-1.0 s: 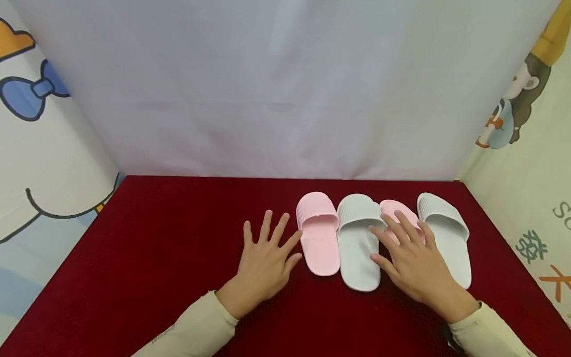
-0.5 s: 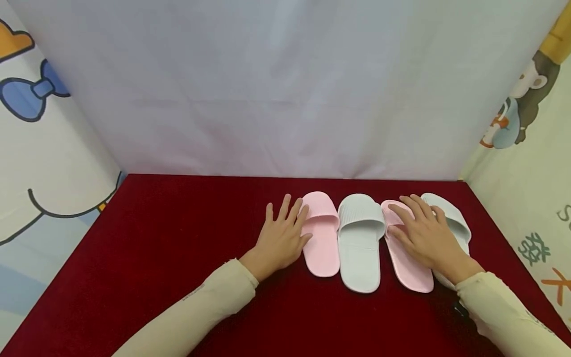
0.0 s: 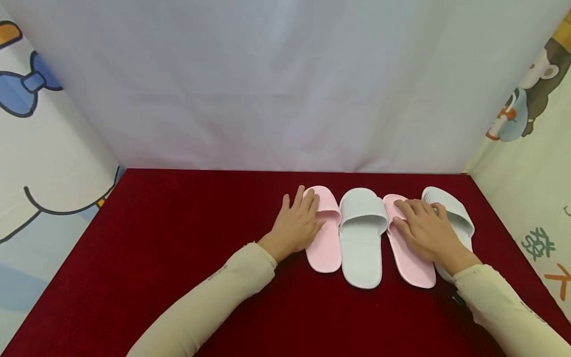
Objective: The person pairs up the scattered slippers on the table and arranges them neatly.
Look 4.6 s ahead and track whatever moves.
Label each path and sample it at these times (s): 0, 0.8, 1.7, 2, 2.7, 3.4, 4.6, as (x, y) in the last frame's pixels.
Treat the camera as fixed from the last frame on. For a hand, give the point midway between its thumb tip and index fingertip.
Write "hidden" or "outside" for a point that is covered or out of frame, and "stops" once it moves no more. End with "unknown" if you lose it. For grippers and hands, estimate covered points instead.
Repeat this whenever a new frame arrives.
pink slipper: (324, 230) (324, 232) (322, 239) (322, 239) (318, 246) (315, 256) (314, 264)
pink slipper: (409, 241) (409, 244) (407, 255) (405, 254) (407, 259) (406, 269) (406, 286)
left hand: (315, 207) (313, 205) (312, 212) (313, 211) (313, 218) (311, 227) (307, 232)
right hand: (386, 210) (387, 211) (387, 221) (389, 220) (389, 225) (390, 233) (394, 247)

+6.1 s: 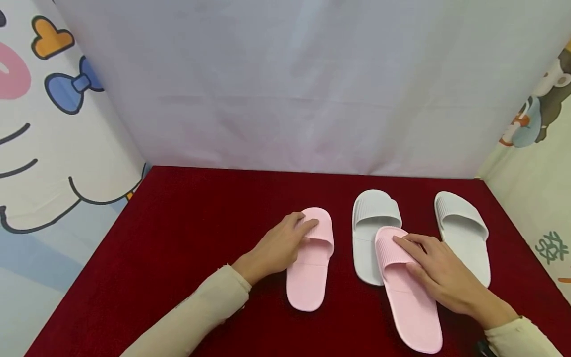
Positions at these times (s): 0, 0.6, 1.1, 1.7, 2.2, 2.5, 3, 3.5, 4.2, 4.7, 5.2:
pink slipper: (310, 259) (303, 259) (299, 259) (290, 260) (286, 259) (277, 255) (266, 252) (262, 247) (257, 236) (255, 229) (250, 218)
pink slipper: (407, 288) (382, 282) (361, 278) (342, 271) (332, 266) (324, 263) (311, 258) (307, 252) (301, 241) (299, 232) (291, 222)
left hand: (303, 228) (298, 228) (293, 229) (285, 229) (280, 229) (275, 225) (266, 220) (263, 217) (257, 208) (256, 201) (251, 193)
right hand: (390, 248) (366, 244) (350, 242) (331, 236) (323, 232) (314, 229) (301, 224) (298, 220) (290, 210) (288, 203) (284, 196)

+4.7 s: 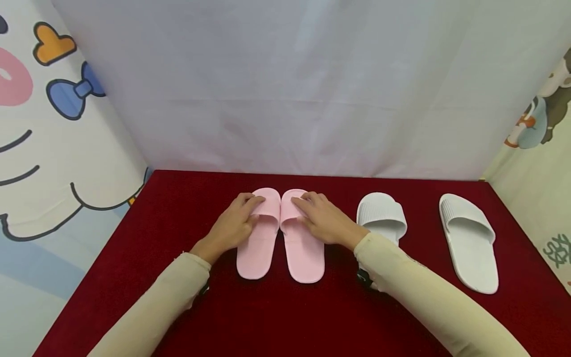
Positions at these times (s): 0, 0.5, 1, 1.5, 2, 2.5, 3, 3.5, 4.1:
pink slipper: (259, 233) (253, 222) (253, 217) stops
pink slipper: (302, 236) (294, 226) (293, 217) stops
left hand: (259, 205) (254, 196) (252, 190) (250, 188) (251, 189) (250, 190) (251, 200) (251, 219) (255, 225)
right hand: (292, 207) (287, 199) (284, 193) (281, 191) (281, 191) (281, 190) (282, 199) (295, 236) (357, 245)

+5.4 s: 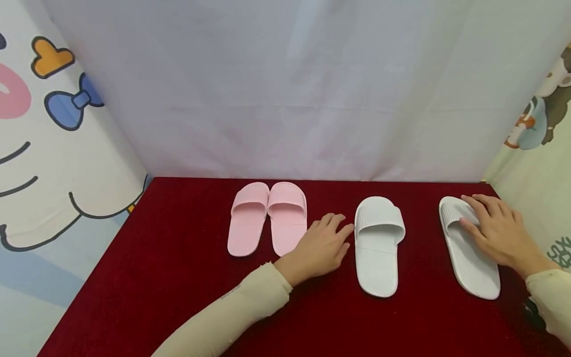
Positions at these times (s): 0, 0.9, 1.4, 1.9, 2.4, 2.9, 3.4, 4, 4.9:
white slipper: (377, 246) (379, 246) (380, 249) (385, 256) (388, 259) (391, 264) (390, 264) (392, 267) (374, 283)
white slipper: (470, 247) (470, 247) (466, 250) (461, 255) (455, 261) (447, 267) (443, 267) (444, 270) (431, 285)
left hand: (343, 232) (376, 221) (377, 221) (380, 224) (382, 228) (386, 231) (386, 233) (384, 236) (365, 247)
right hand: (447, 208) (447, 208) (448, 212) (442, 218) (434, 227) (426, 233) (423, 235) (425, 236) (412, 247)

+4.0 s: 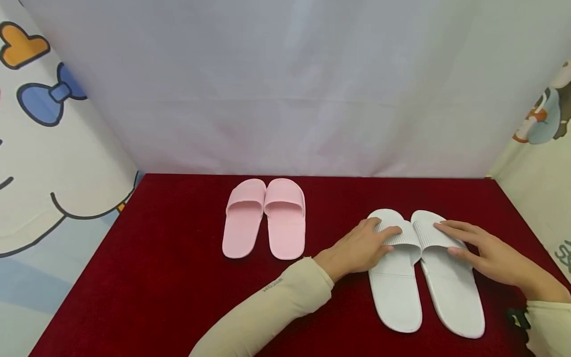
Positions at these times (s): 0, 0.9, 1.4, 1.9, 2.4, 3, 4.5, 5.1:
white slipper: (393, 269) (376, 286) (368, 288) (360, 290) (351, 298) (338, 299) (332, 285) (333, 273)
white slipper: (449, 273) (435, 288) (429, 290) (420, 293) (413, 300) (398, 299) (391, 286) (390, 273)
left hand: (386, 236) (366, 248) unknown
right hand: (428, 236) (415, 248) (409, 250) (402, 252) (395, 258) (382, 259) (375, 247) (375, 235)

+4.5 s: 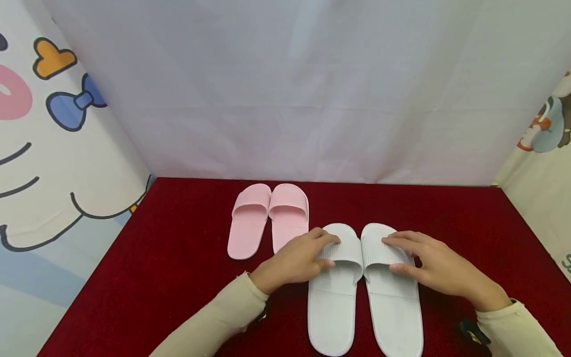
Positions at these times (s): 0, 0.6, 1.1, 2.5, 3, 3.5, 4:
white slipper: (334, 288) (335, 276) (330, 266) (330, 243) (331, 234) (330, 227) (330, 226)
white slipper: (393, 291) (391, 277) (388, 269) (384, 249) (383, 239) (379, 231) (377, 230)
left hand: (331, 248) (330, 238) (327, 230) (326, 214) (327, 205) (326, 200) (325, 200)
right hand: (377, 251) (377, 239) (373, 232) (367, 215) (368, 207) (364, 201) (364, 202)

